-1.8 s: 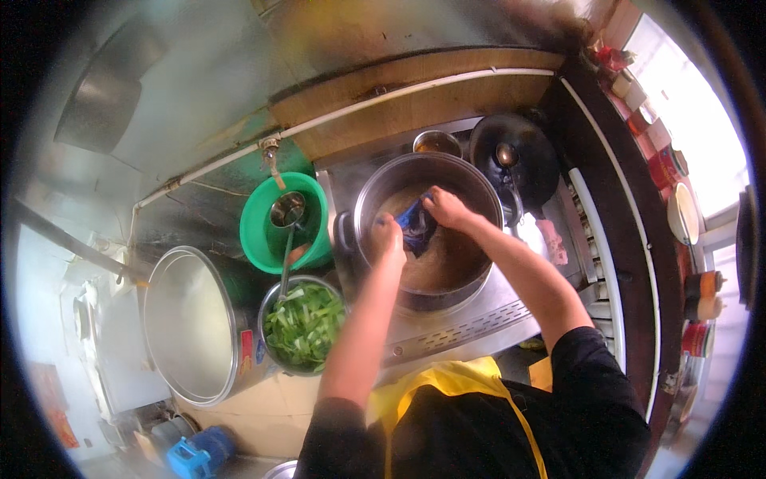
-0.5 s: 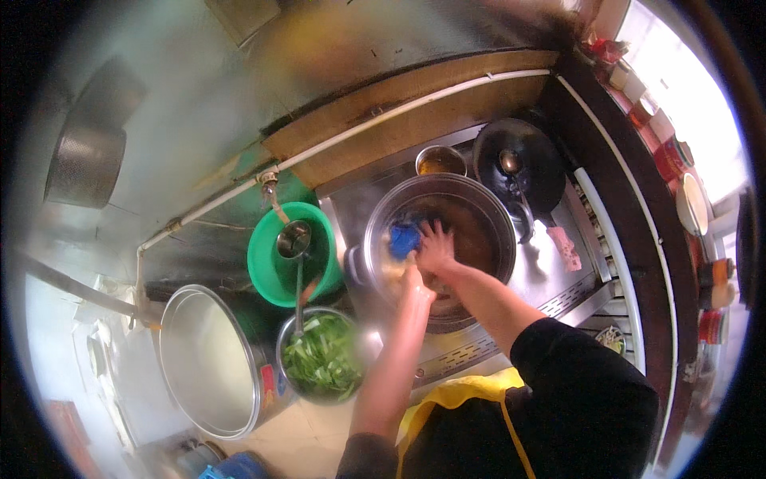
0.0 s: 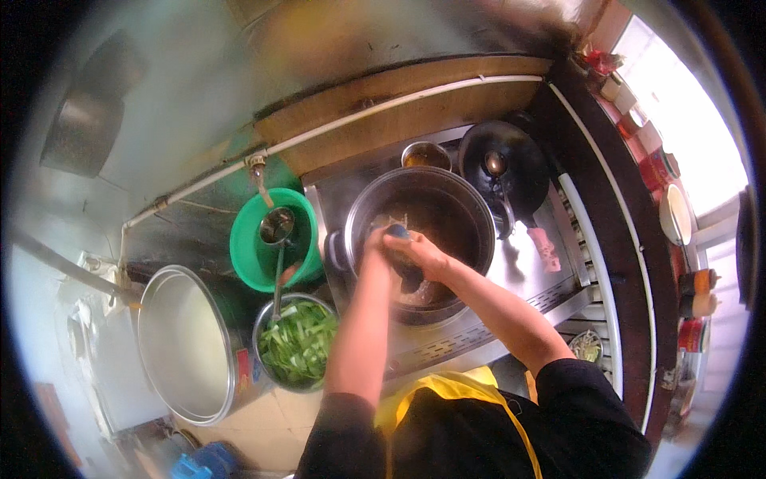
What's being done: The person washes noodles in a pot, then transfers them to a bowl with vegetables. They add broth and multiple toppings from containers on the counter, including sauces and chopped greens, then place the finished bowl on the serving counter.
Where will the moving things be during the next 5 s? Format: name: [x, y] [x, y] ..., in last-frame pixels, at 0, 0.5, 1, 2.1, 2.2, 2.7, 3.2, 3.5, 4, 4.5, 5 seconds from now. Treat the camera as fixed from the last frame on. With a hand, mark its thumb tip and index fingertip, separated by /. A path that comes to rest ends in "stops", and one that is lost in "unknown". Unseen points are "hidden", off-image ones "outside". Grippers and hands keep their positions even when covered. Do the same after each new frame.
blue and grey cloth: [403, 249] [414, 240] [416, 261] [398, 258] [403, 261] [414, 257] [419, 261] [412, 246] [385, 240] [408, 262] [412, 251]
left hand: [385, 221]/[393, 224] [398, 230]/[405, 229] [400, 245]/[406, 214] [399, 258]/[392, 256] [399, 252]/[405, 249] [389, 229]/[393, 230] [392, 234]/[403, 235] [374, 241]/[380, 242] [376, 246]/[387, 247] [387, 233]/[389, 232] [392, 243]/[392, 242]
right hand: [388, 239]/[381, 241] [418, 227]/[430, 231] [416, 247]/[409, 232] [395, 251]/[395, 225] [393, 247]/[398, 222] [399, 241]/[394, 245] [401, 230]/[409, 238] [415, 212]/[424, 212] [380, 251]/[387, 228] [389, 243]/[383, 243] [402, 222]/[412, 225]

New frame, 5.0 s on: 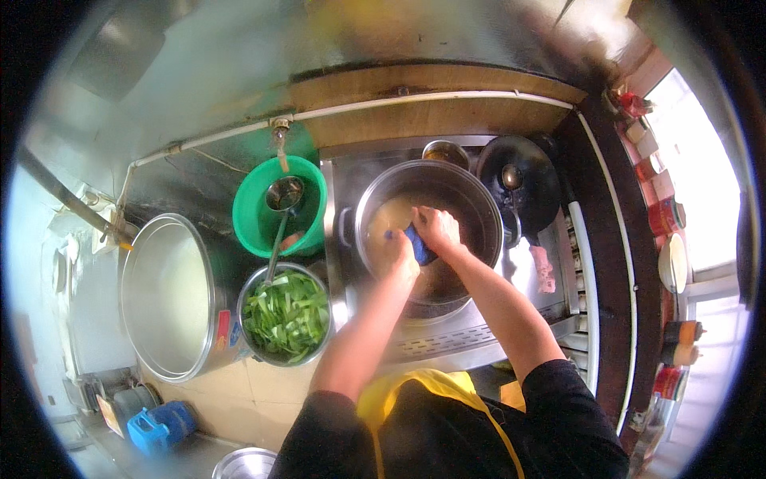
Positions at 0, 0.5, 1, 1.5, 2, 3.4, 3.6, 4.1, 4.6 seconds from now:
blue and grey cloth: [416, 243] [396, 237] [440, 258] [440, 248] [449, 230] [441, 232] [442, 230] [435, 225] [426, 226]
left hand: [398, 231]/[398, 230] [402, 246]/[405, 252] [431, 234]/[436, 238] [432, 227]/[440, 234] [456, 231]/[453, 222] [457, 242]/[456, 246] [457, 238]/[455, 241] [450, 238]/[447, 235] [442, 241]/[437, 237]
right hand: [413, 212]/[422, 217] [402, 242]/[408, 215] [444, 274]/[438, 262] [433, 217]/[432, 215] [477, 201]/[438, 218] [419, 225]/[420, 230] [419, 220]/[423, 227] [417, 208]/[425, 215] [413, 215]/[417, 215]

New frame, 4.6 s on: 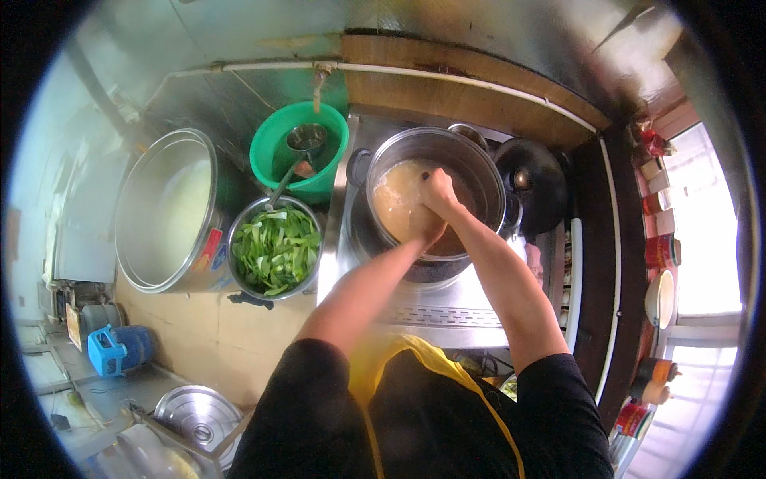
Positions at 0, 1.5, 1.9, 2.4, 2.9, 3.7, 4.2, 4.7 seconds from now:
blue and grey cloth: [430, 194] [195, 392] [223, 462] outside outside outside outside outside
left hand: [441, 214]/[437, 210] [185, 407]/[187, 393] [202, 440]/[200, 427] [227, 471]/[233, 476] outside outside outside outside
right hand: [420, 178]/[424, 180] [194, 364]/[190, 353] [199, 463]/[205, 466] outside outside outside outside outside

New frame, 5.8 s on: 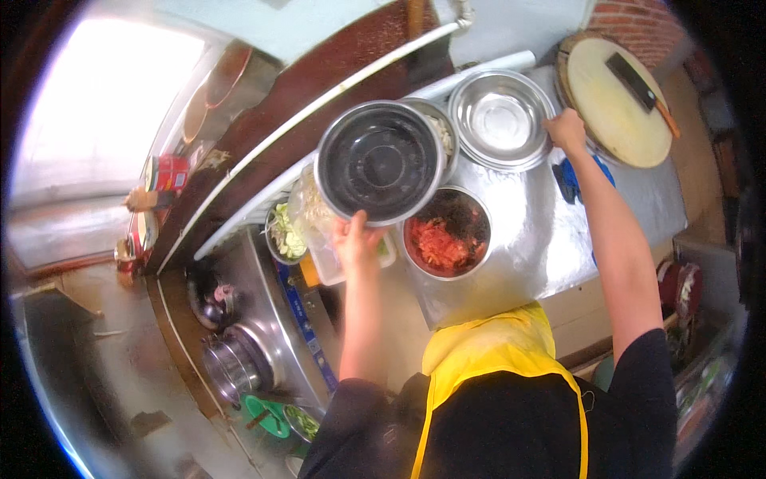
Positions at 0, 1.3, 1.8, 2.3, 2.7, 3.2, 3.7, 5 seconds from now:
shiny steel bowl: [503, 120] [533, 370] outside outside outside outside outside outside
wire skimmer with wooden handle: hidden hidden outside [292, 465] outside outside outside outside
left hand: [361, 214]/[353, 209] [495, 327]/[498, 314] [496, 472]/[494, 470] outside outside outside outside outside
right hand: [544, 117]/[553, 121] [527, 412]/[545, 400] outside [273, 451]/[283, 451] [305, 471]/[301, 469] outside outside outside

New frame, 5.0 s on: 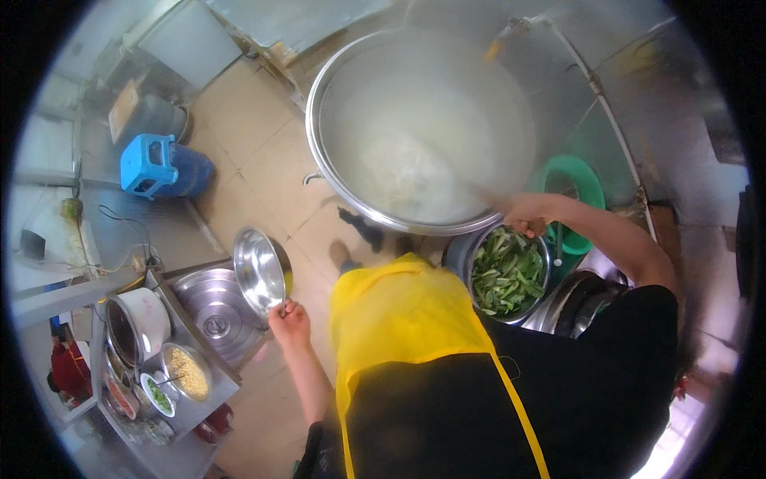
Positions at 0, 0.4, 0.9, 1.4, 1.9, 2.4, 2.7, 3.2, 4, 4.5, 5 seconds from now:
shiny steel bowl: [261, 273] [246, 254] [243, 243] [223, 222] [246, 161] [240, 187] [244, 182] [237, 197] [233, 232] hidden hidden
wire skimmer with wooden handle: [461, 183] [405, 187] [401, 162] [463, 154] [502, 201] [512, 179] [514, 178] [536, 147] [487, 115] [397, 188] [400, 197]
bunch of noodles with greens: [401, 165] [381, 151] [420, 130] [461, 109] [499, 137] [499, 127] [497, 137] [502, 106] [452, 80] [391, 115] [398, 131]
left hand: [278, 305]/[281, 304] [259, 286]/[262, 284] [249, 279]/[253, 280] [229, 257]/[228, 259] [242, 202]/[244, 200] [240, 226]/[241, 224] [243, 223]/[247, 219] [241, 237]/[242, 235] [241, 268]/[241, 270] [237, 184]/[239, 186] [252, 140]/[252, 141]
right hand: [510, 225]/[519, 225] [442, 237]/[442, 242] [406, 184]/[406, 187] [411, 197]/[409, 210] [472, 198]/[466, 195] [457, 219]/[451, 219] [481, 186]/[485, 195] [468, 192]/[469, 202] [448, 162]/[460, 169] [348, 229]/[346, 241] [347, 237]/[351, 238]

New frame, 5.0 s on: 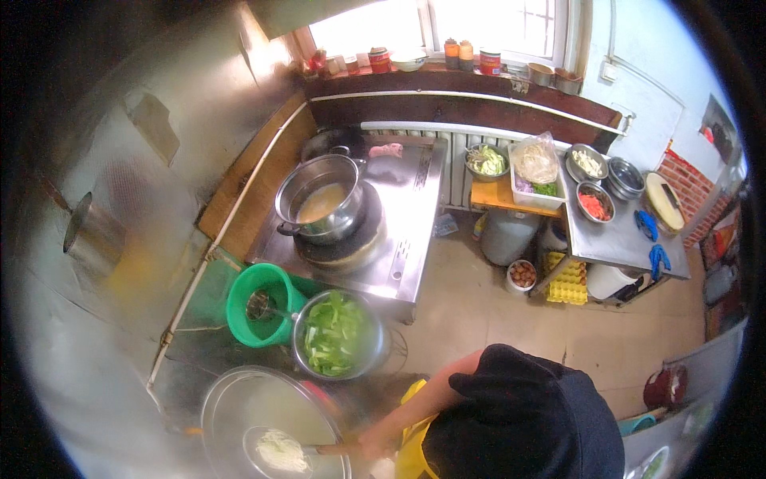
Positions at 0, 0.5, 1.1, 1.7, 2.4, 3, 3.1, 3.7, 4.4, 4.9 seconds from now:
wire skimmer with wooden handle: [316, 450] [320, 448] [324, 440] [316, 435] [293, 433] [257, 403] [270, 395] [326, 438] [283, 408] [277, 399]
bunch of noodles with greens: [281, 451] [284, 449] [284, 446] [275, 442] [257, 471] outside outside outside outside outside
right hand: [378, 461]/[379, 457] [377, 456]/[378, 455] [379, 452]/[379, 453] [366, 442]/[364, 447] [383, 401]/[375, 395] [283, 390]/[285, 382] [288, 380]/[290, 374] [333, 419]/[338, 422] [324, 413]/[332, 407] [313, 416]/[313, 411]

